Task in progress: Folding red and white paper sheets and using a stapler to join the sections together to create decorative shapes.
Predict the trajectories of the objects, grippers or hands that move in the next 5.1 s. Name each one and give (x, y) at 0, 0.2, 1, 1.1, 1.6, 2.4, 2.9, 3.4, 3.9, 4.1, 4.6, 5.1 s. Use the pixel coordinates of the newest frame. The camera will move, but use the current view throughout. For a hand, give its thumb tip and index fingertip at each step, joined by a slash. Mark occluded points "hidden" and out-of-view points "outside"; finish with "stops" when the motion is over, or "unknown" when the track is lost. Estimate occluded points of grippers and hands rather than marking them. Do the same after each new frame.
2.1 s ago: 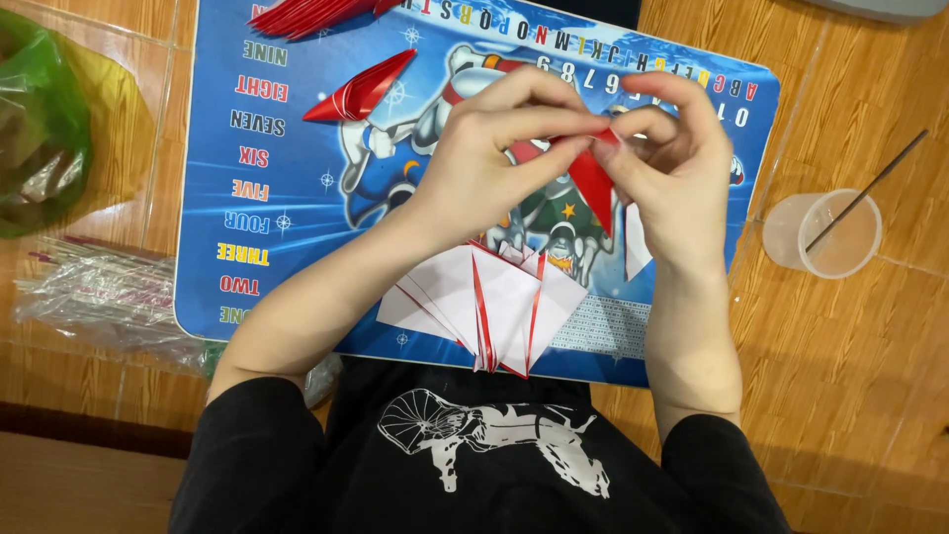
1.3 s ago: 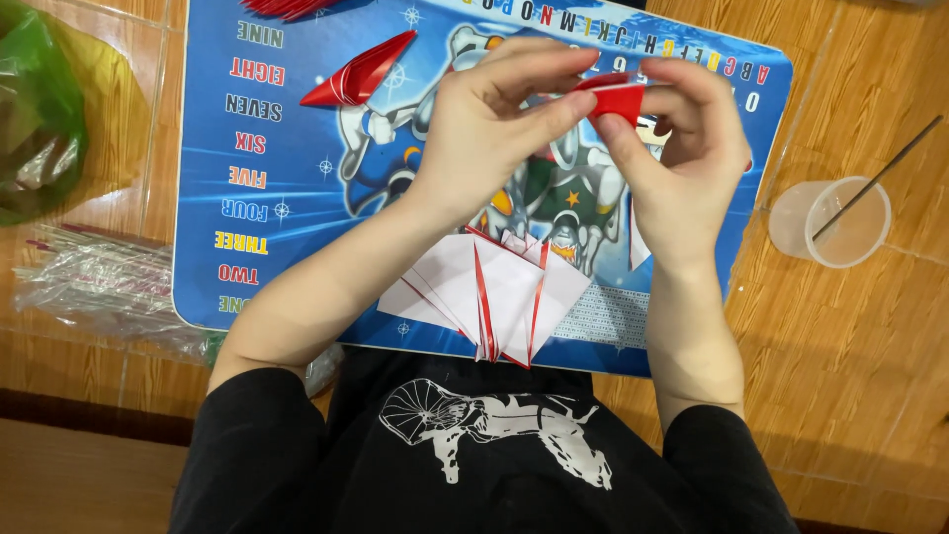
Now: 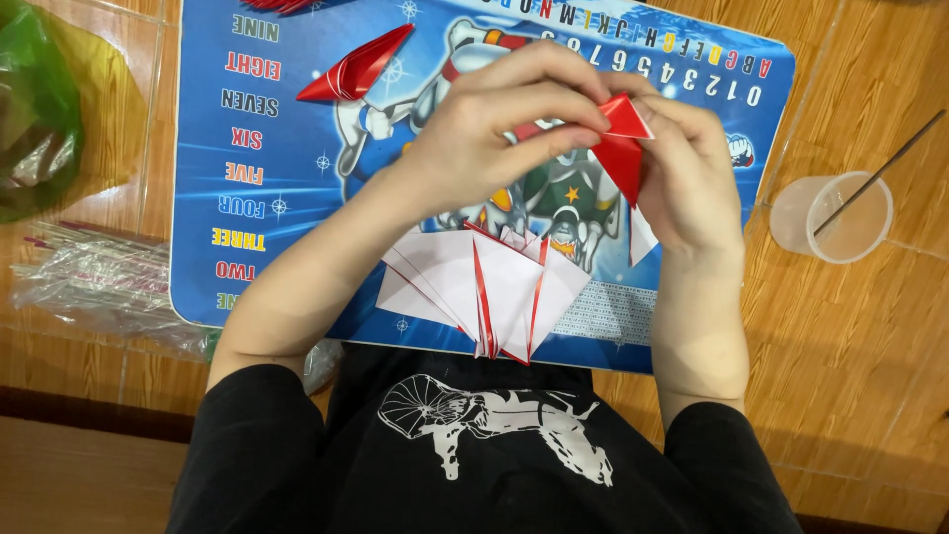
red folded paper cone: (623, 141) (616, 146) (595, 115) (597, 113) (588, 100) (604, 96) (598, 102) (610, 145) (634, 161) (641, 165) (636, 170) (582, 77)
left hand: (587, 138)/(595, 120) (586, 145)/(598, 127) (586, 96)/(587, 86) (584, 96)/(586, 83) (572, 79)/(579, 62) (581, 94)/(585, 71) (572, 85)/(581, 66) (590, 111)/(599, 92) (601, 128)/(616, 86) (598, 136)/(606, 107) (592, 140)/(598, 127) (532, 73)/(540, 57)
right hand: (647, 116)/(612, 110) (643, 110)/(608, 111) (597, 115)/(601, 104) (596, 116)/(600, 105) (608, 104)/(598, 93) (588, 116)/(597, 106) (615, 109)/(615, 93) (609, 97)/(628, 101) (604, 118)/(636, 117) (602, 121)/(637, 113) (585, 127)/(620, 116) (621, 143)/(638, 70)

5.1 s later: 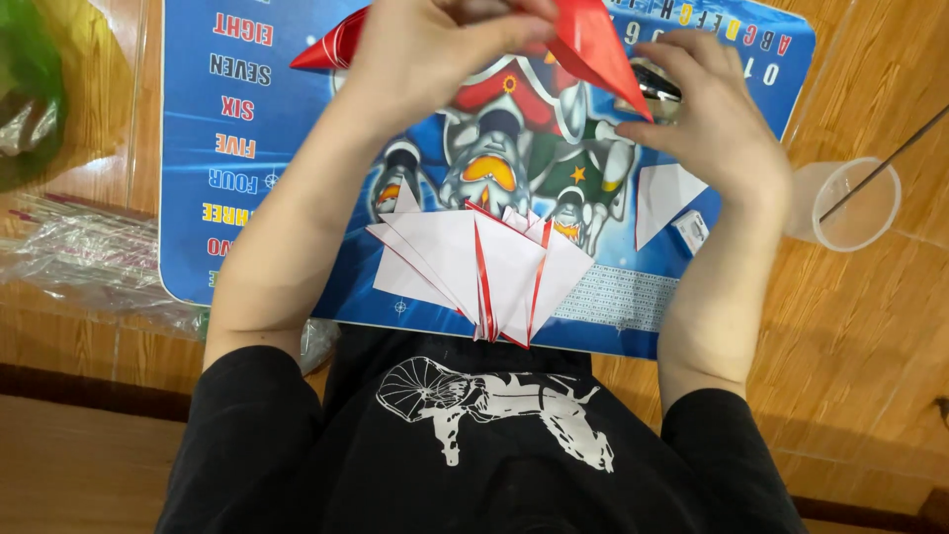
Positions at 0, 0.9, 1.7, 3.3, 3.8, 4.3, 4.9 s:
red folded paper cone: (596, 52) (620, 123) (629, 132) (640, 34) (597, 54) (562, 83) (558, 95)
nested stack of red paper cones: (334, 44) (334, 44) (334, 44) (334, 44) (415, 35) (507, 96) (524, 125)
cream stapler: (657, 89) (655, 152) (667, 147) (622, 94) stops
left hand: (542, 45)/(551, 28) (580, 151)/(593, 137) (608, 179)/(623, 121) (545, 43)/outside (379, 64)/(367, 23) (503, 114)/(521, 59) (538, 129)/(551, 66)
right hand: (629, 124)/(651, 47) (638, 194)/(629, 121) (625, 170)/(651, 119) (698, 23)/(700, 19) (646, 40)/(653, 28) (595, 71)/(612, 57) (563, 99)/(576, 50)

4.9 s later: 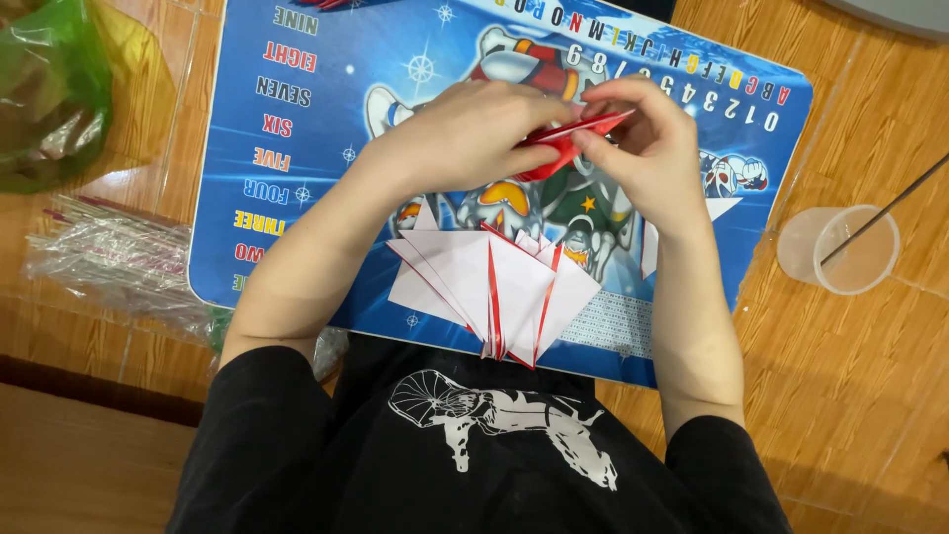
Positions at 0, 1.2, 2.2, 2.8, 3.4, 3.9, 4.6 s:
nested stack of red paper cones: (546, 157) (358, 60) stops
red and white paper sheet: hidden hidden (534, 285) (526, 223) (537, 185) (547, 164) (570, 144)
white folded paper triangle: (651, 245) (659, 212) (593, 210) (574, 229) stops
stack of white and red folded papers: (520, 289) (520, 289) (524, 301) (504, 248) (488, 239) stops
left hand: (557, 163)/(570, 108) (563, 219)/(575, 194) (535, 277)/(550, 206) (516, 194)/(521, 177) (542, 149)/(534, 157) (525, 128)/(534, 131) (536, 163)/(558, 109)
right hand: (580, 138)/(592, 95) (631, 223)/(645, 197) (608, 172)/(619, 152) (558, 229)/(563, 198) (544, 225)/(564, 159) (568, 189)/(578, 183) (579, 180)/(589, 184)

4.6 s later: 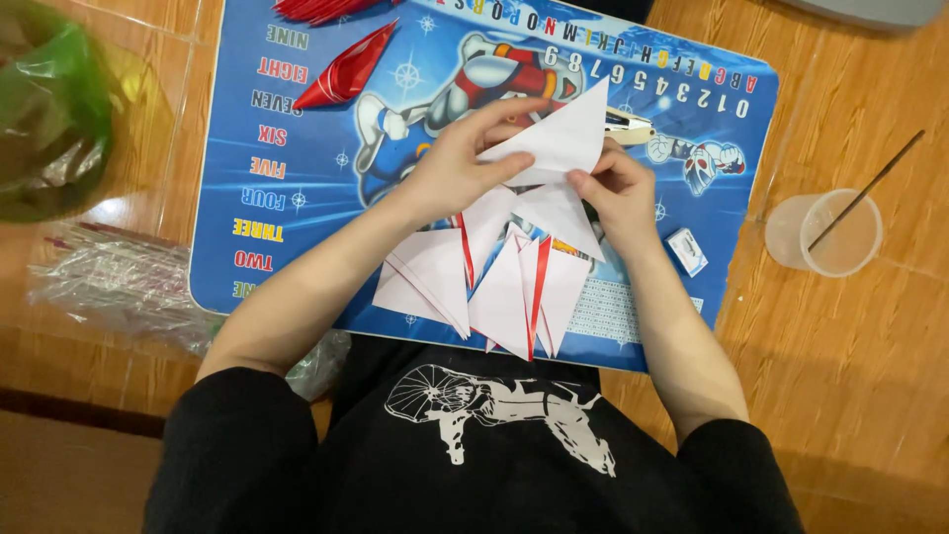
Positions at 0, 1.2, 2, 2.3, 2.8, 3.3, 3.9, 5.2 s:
red and white paper sheet: (560, 141) (565, 189) (564, 138) (585, 143) (641, 143) (623, 147) (621, 147) (611, 163)
left hand: (528, 160)/(546, 107) (504, 158)/(525, 158) (577, 109)/(581, 81) (619, 107)/(605, 110) (668, 137)/(651, 126) (656, 131)/(635, 122) (654, 133)/(639, 119) (650, 141)/(644, 128)
right hand: (572, 176)/(582, 179) (616, 152)/(596, 134) (589, 137)/(592, 129) (646, 105)/(652, 73) (702, 90)/(708, 70) (695, 94)/(688, 92) (706, 88)/(701, 92) (696, 97)/(706, 97)

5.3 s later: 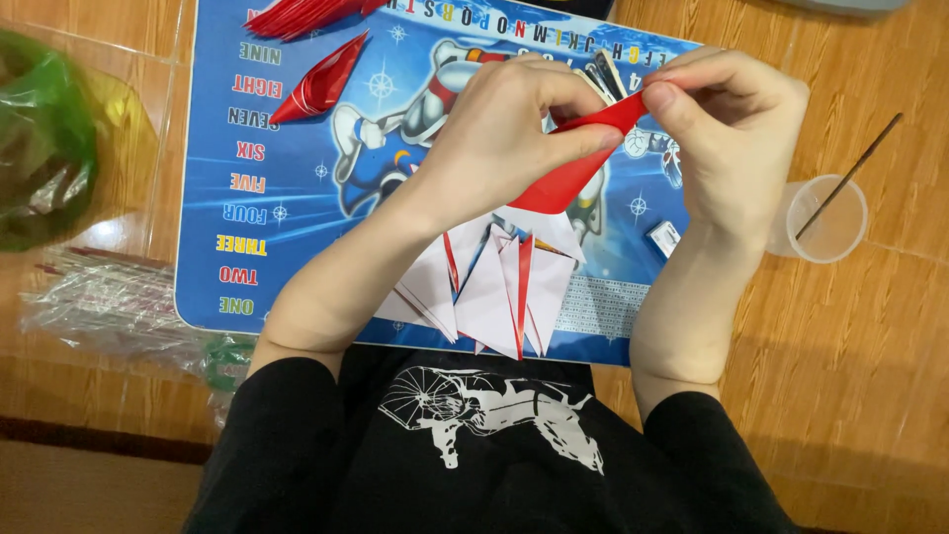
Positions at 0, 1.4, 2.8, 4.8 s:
red and white paper sheet: (578, 160) (585, 146) (580, 101) (512, 85)
left hand: (612, 135)/(606, 123) (613, 129)/(603, 120) (600, 71)/(601, 67) (486, 9)/(483, 20)
right hand: (655, 92)/(664, 91) (649, 82)/(659, 88) (600, 115)/(606, 116) (595, 122)/(601, 121)

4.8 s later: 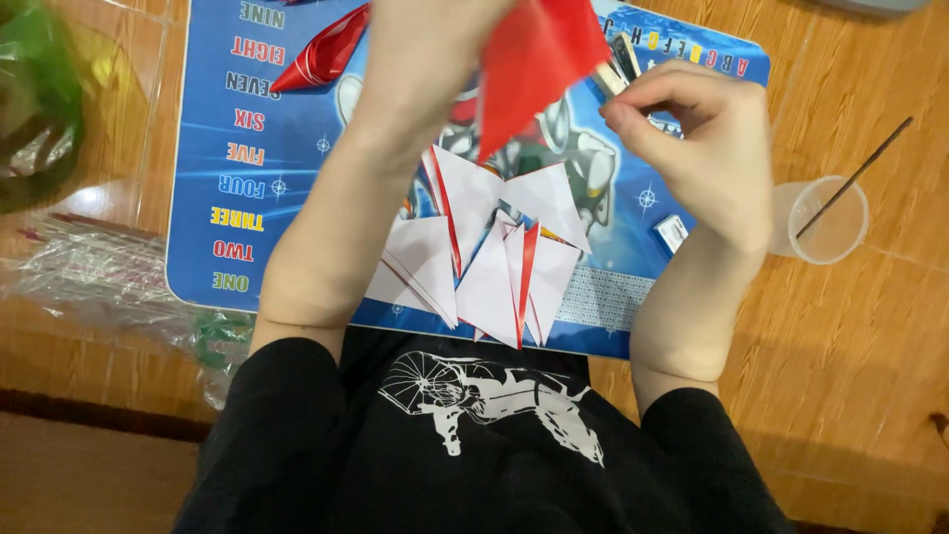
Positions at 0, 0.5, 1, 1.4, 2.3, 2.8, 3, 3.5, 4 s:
red and white paper sheet: (537, 62) (582, 84) (579, 89) (573, 64) (539, 114) (527, 117) (530, 114) stops
left hand: outside outside/(572, 1) outside outside (503, 163)/(512, 141) (510, 136)/(504, 125) (510, 121)/(503, 110) (506, 111)/(503, 103) (507, 107)/(505, 100)
right hand: (619, 108)/(624, 107) (624, 83)/(633, 99) (620, 88)/(629, 104) (607, 101)/(624, 107) (539, 164)/(541, 146) (544, 116)/(547, 109) (543, 107)/(548, 102) (547, 131)/(548, 108) (551, 136)/(549, 100)

